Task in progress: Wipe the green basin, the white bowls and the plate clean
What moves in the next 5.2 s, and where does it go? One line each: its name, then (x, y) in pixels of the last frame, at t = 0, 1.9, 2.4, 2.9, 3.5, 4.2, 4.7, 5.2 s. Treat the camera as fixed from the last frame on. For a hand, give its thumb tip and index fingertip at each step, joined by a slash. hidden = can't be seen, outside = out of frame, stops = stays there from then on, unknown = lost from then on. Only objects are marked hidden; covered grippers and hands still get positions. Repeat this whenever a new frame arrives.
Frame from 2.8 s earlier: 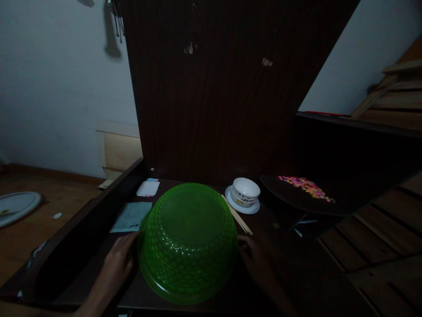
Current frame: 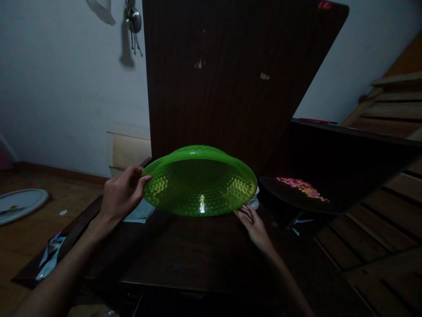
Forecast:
green plastic basin: (199, 181) (193, 203) stops
white patterned bowl: (246, 187) (246, 187) (246, 187) (246, 187) (246, 187) (246, 186) (250, 176) (226, 180)
light blue cloth: (140, 212) (140, 212) (140, 212) (140, 212) (140, 212) (140, 212) (140, 212) (148, 222)
left hand: (150, 176)/(143, 176) (162, 181)/(157, 186) (161, 180)/(158, 187) (151, 179)/(153, 182) (153, 189)/(152, 185) (146, 212)/(145, 209) (147, 218)/(142, 219) (142, 214)/(146, 213)
right hand: (240, 212)/(242, 205) (233, 196)/(232, 195) (234, 193)/(233, 194) (241, 191)/(239, 194) (255, 191)/(255, 191) (259, 188)/(257, 188) (263, 176)/(262, 174) (239, 177)/(235, 177)

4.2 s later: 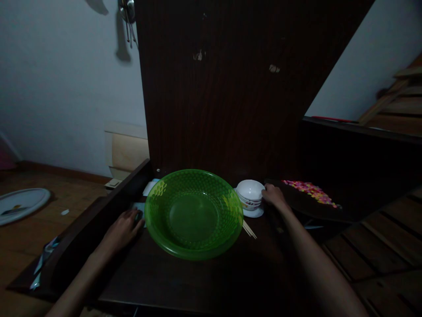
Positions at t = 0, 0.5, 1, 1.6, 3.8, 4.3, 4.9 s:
white patterned bowl: (251, 190) (255, 181) (230, 187) (211, 197) (188, 181) (188, 181) (183, 182)
light blue cloth: (138, 211) (138, 211) (143, 239) (136, 204) (217, 188) (217, 186) (216, 190)
left hand: (143, 219)/(143, 215) (143, 227)/(138, 226) (139, 222)/(143, 219) (120, 212)/(119, 208) (182, 178)/(188, 179) (181, 179)/(186, 178) (178, 181)/(179, 181)
right hand: (264, 192)/(261, 192) (269, 180)/(268, 177) (244, 183)/(238, 182) (223, 192)/(220, 189) (218, 188)/(217, 185) (219, 190)/(221, 186) (223, 191)/(227, 189)

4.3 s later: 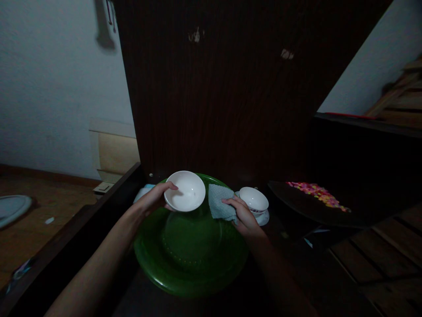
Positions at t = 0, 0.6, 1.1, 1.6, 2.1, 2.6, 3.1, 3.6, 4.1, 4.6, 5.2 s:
white patterned bowl: (185, 192) (179, 193) (173, 185) (181, 189) (206, 229) (204, 228) (204, 219) (254, 190) (257, 194) (255, 196) (257, 200)
light blue cloth: (222, 203) (221, 204) (231, 201) (229, 222) (226, 257) (228, 252) (205, 232) (184, 214) (179, 212) stops
left hand: (177, 189)/(182, 187) (174, 191)/(175, 190) (169, 185)/(169, 184) (175, 189)/(178, 184) (191, 216)/(201, 209) (193, 218)/(205, 212) unknown
right hand: (222, 200)/(224, 195) (225, 201)/(230, 197) (236, 198)/(240, 196) unknown

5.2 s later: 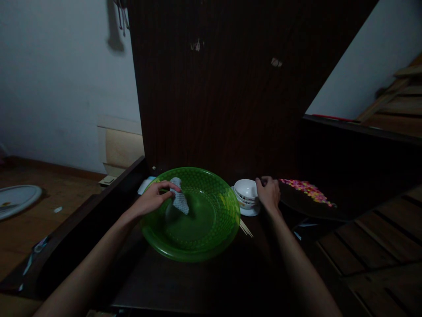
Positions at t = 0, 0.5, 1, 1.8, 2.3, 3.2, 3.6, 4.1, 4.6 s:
light blue cloth: (179, 197) (193, 187) (198, 215) (207, 214) (204, 224) (203, 205) (201, 182) (183, 197) (177, 230)
left hand: (177, 192)/(180, 192) (184, 187)/(184, 183) (185, 192)/(188, 192) (196, 211)/(191, 210) (192, 210)/(187, 208) (173, 185)/(173, 184) (158, 188)/(156, 178) (152, 197)/(159, 183) (150, 198)/(157, 184)
right hand: (256, 179)/(258, 179) (204, 189)/(193, 190) (207, 211)/(205, 204) (204, 205)/(204, 200) (211, 218)/(203, 204) (199, 196)/(201, 200) (201, 188)/(198, 184) (175, 206)/(172, 208) (178, 245)/(175, 245)

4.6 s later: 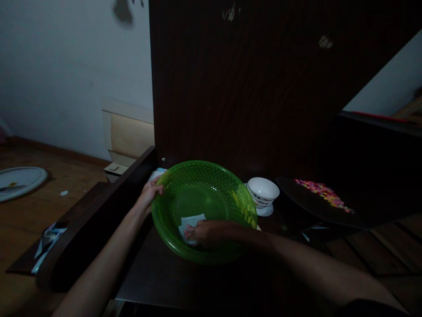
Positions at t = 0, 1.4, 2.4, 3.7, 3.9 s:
light blue cloth: (191, 227) (204, 235) (191, 227) (224, 197) (217, 226)
left hand: (163, 193)/(170, 178) (159, 194)/(164, 169) stops
right hand: (192, 242)/(190, 243) (216, 240)/(214, 244) (204, 240)/(192, 244) (215, 215)/(215, 214) (216, 248)/(212, 248)

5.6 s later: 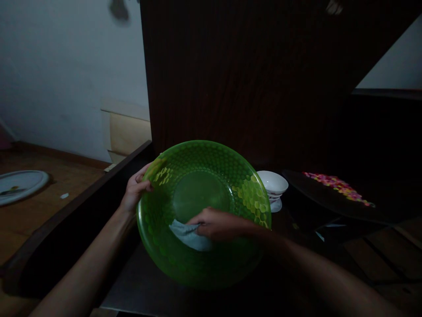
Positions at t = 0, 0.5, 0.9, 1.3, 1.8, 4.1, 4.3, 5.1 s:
light blue cloth: (189, 236) (201, 176) (164, 192) (190, 238) (169, 160) (177, 174) (153, 177) (204, 236)
left hand: (154, 188)/(160, 159) (154, 188)/(160, 158) (150, 188)/(156, 158) (148, 187)/(152, 159) (150, 186)/(153, 158) (152, 186)/(162, 166) (152, 174)/(158, 167) (155, 174)/(162, 170)
right hand: (198, 232)/(194, 243) (201, 167)/(201, 176) (160, 202)/(160, 210) (197, 242)/(208, 243) (176, 176)/(166, 173) (178, 169)/(177, 166) (153, 185)/(149, 184) (221, 235)/(212, 247)

